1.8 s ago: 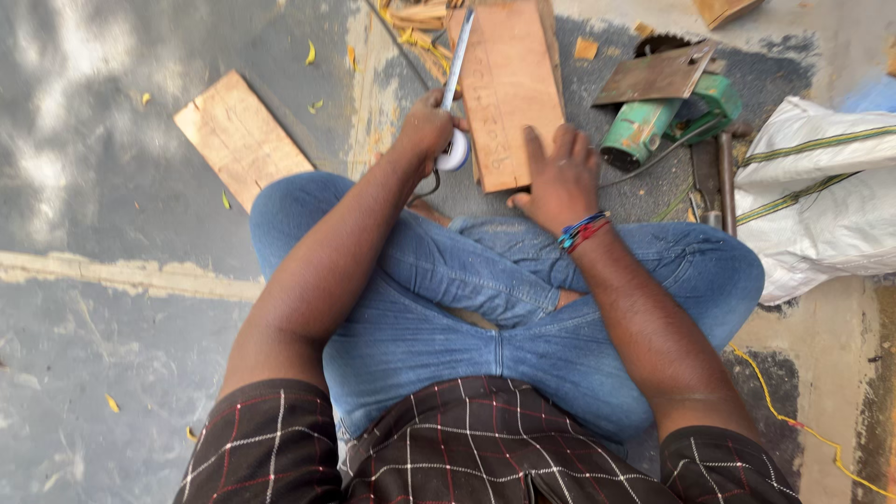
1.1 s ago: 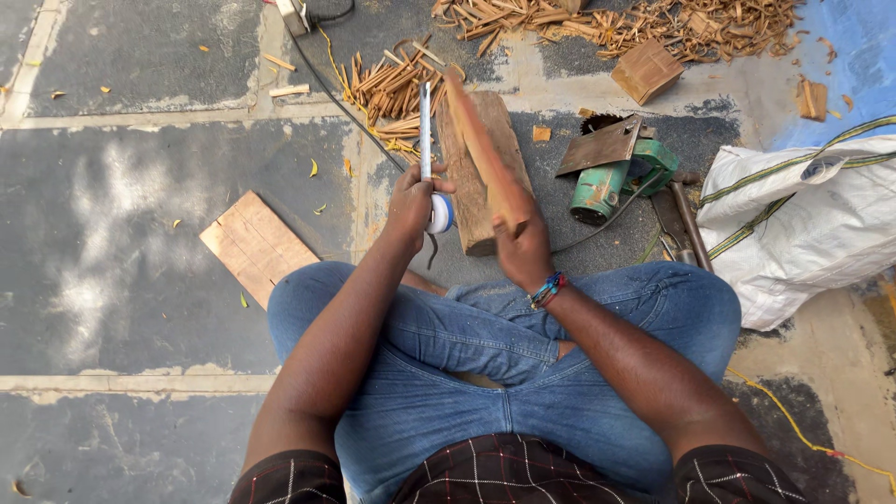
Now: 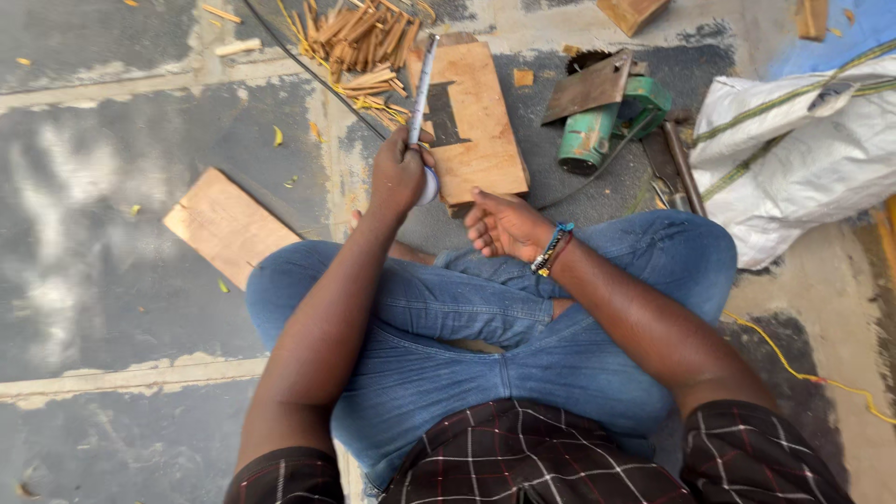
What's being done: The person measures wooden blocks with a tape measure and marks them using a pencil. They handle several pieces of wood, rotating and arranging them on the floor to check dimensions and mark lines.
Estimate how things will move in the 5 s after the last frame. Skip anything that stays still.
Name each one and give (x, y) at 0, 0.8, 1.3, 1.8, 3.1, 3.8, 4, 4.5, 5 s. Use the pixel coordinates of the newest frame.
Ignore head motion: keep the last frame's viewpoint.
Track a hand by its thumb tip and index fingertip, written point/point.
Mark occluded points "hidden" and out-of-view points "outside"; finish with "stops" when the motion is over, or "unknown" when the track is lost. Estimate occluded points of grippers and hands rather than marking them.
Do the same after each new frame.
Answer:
white and blue tape measure: (424, 183) (436, 182) (430, 182) (423, 182) (331, 121) (329, 124) (331, 113) (319, 126) (301, 144)
left hand: (408, 149)/(423, 142) (417, 155)/(423, 158) (415, 142)/(431, 138) (415, 139)/(428, 137) (287, 87)/(301, 82) (311, 85)/(305, 90) (326, 68)/(297, 61) (300, 21)/(284, 20) (273, 13)/outside
right hand: (473, 189)/(467, 223) (468, 214)/(483, 212) (465, 215)/(478, 212) (459, 204)/(466, 201) (380, 162)/(382, 155) (429, 268)/(414, 259) (413, 257)/(401, 240) (414, 239)/(414, 245) (408, 241)/(408, 244)

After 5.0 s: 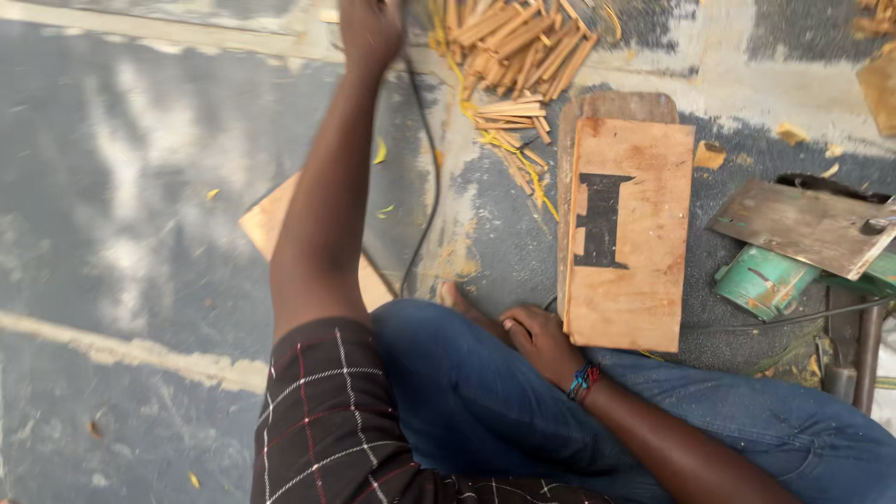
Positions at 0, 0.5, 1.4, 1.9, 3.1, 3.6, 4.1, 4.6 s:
white and blue tape measure: (425, 248) (401, 343) (451, 381) (475, 399) (483, 383) (476, 383) (473, 369) (481, 391)
white electrical socket box: hidden (436, 292) (509, 362) (505, 362) (523, 337) (517, 347) (508, 350) (509, 355)
black plug with power cord: hidden (508, 277) (552, 357) (557, 366) (569, 336) (554, 354) (545, 364) (545, 360)
left hand: outside (445, 315)/(389, 292) (539, 398)/(505, 347) (514, 384)/(488, 313) (533, 371)/(511, 320) (525, 374)/(514, 301) (516, 349)/(507, 293) (528, 373)/(505, 315)
right hand: (508, 324)/(505, 322) (528, 353)/(523, 334) (554, 353)/(545, 352) (558, 367)/(549, 367) (598, 340)/(584, 358) (565, 352)/(556, 369) (552, 362)/(544, 379) (495, 374)/(537, 356)

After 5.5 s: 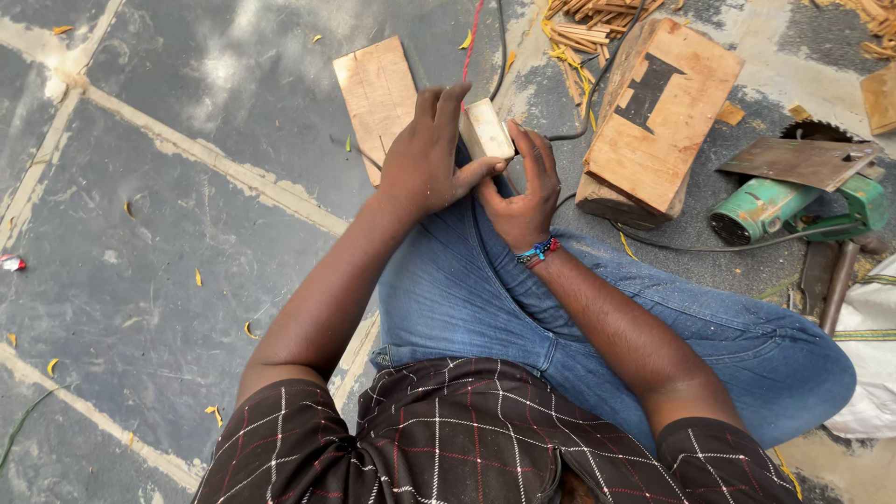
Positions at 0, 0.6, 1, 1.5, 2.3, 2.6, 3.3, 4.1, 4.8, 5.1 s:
white and blue tape measure: (458, 160) (445, 156) (450, 168) (452, 176) (618, 449) (600, 417) (482, 86) (467, 88) (471, 95) (476, 96)
white electrical socket box: (487, 132) (490, 128) (482, 127) (494, 113) (566, 81) (572, 78) (617, 67) (671, 46) stops
black plug with power cord: (525, 140) (526, 117) (519, 111) (537, 106) hidden hidden hidden hidden hidden hidden
left hand: (500, 165)/(460, 90) (469, 161)/(438, 116) (473, 168)/(456, 129) (478, 179)/(459, 151) (594, 450)/(618, 426) (564, 386)/(587, 331) (505, 80)/(501, 82) (491, 86)/(479, 86) (489, 91)/(479, 91) (492, 96)/(486, 95)
right hand: (486, 167)/(516, 120) (492, 159)/(508, 127) (492, 153)/(504, 122) (491, 146)/(520, 106) (572, 108)/(594, 72) (580, 105)/(598, 72) (612, 101)/(645, 76) (662, 85)/(690, 71) (667, 79)/(688, 70) (679, 75)/(686, 73)

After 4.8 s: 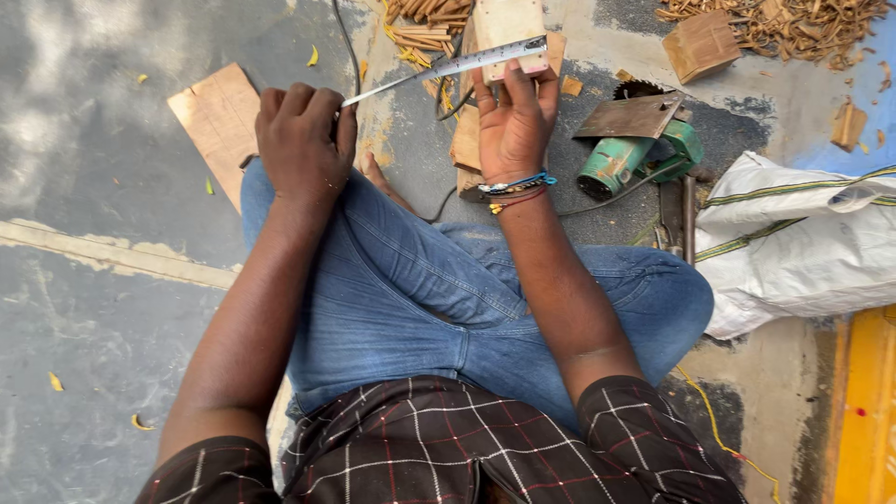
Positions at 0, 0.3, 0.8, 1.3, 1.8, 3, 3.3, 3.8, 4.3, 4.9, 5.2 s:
white and blue tape measure: (328, 115) (334, 115) (334, 120) (338, 128) (336, 128) (346, 130) (352, 130) (379, 131) (365, 127) (364, 133) (358, 136)
white electrical socket box: (510, 35) (506, 39) (512, 43) (518, 42) (515, 39) (500, 40) (493, 41) (471, 80) (469, 64) (457, 75) (462, 77)
left hand: (346, 108)/(335, 109) (351, 112)/(344, 113) (353, 114)/(341, 115) (360, 122)/(346, 123) (357, 124)/(345, 121) (362, 125)/(358, 119) (370, 132)/(368, 120) (395, 131)/(389, 119) (384, 115)/(377, 114) (378, 121)/(372, 123) (372, 123)/(369, 125)
right hand: (511, 70)/(528, 58) (520, 65)/(527, 61) (529, 64)/(535, 59) (540, 59)/(545, 57) (537, 60)/(545, 56) (522, 59)/(529, 55) (516, 62)/(531, 51) (484, 91)/(498, 83) (475, 95)/(504, 69) (455, 105)/(477, 82) (456, 106)/(482, 87)

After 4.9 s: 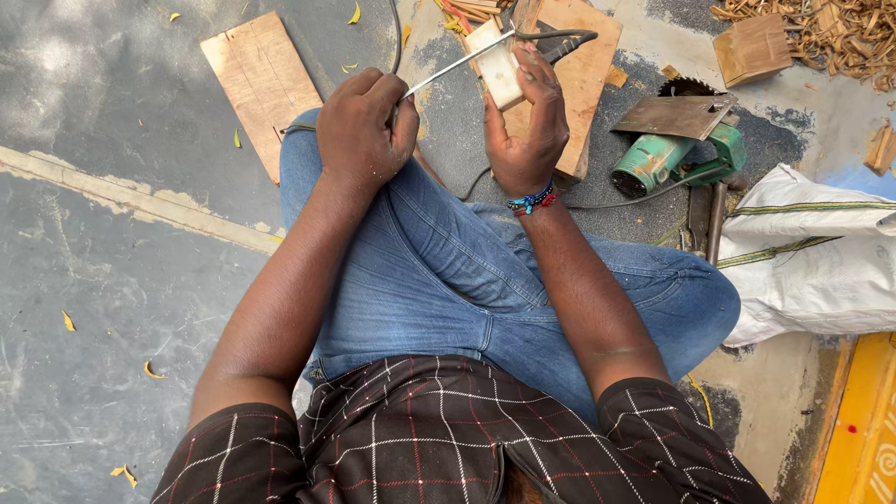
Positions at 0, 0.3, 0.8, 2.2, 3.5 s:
white and blue tape measure: (391, 111) (383, 112) (389, 115) (386, 134) hidden
white electrical socket box: (497, 63) (501, 65) (502, 68) (447, 95) hidden
black plug with power cord: (547, 57) (550, 58) (551, 61) (490, 55) hidden
left hand: (407, 99)/(401, 101) (400, 101)/(397, 103) (404, 103)/(398, 106) (414, 93)/(393, 93) outside
right hand: (488, 94)/(519, 74) (489, 95)/(521, 80) (491, 96)/(522, 83) (461, 116)/(459, 100) (588, 206)/(596, 181)

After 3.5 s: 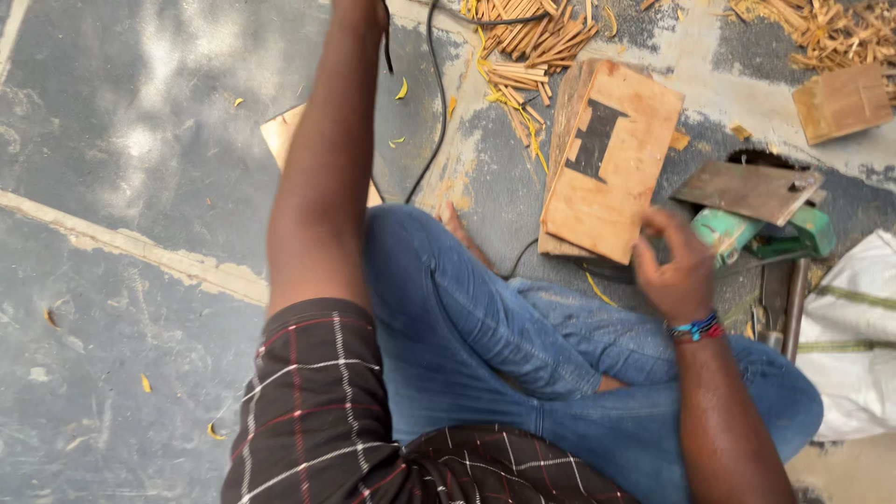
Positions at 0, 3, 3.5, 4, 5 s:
plywood board with black printed mark: (613, 160) (613, 160) (613, 160) (640, 175) (624, 143)
white and blue tape measure: hidden hidden hidden (446, 92) (510, 196)
right hand: (636, 235)/(647, 210) (599, 210)/(612, 187) (605, 218)/(621, 195) (572, 246)/(611, 181) (589, 194)/(614, 177)

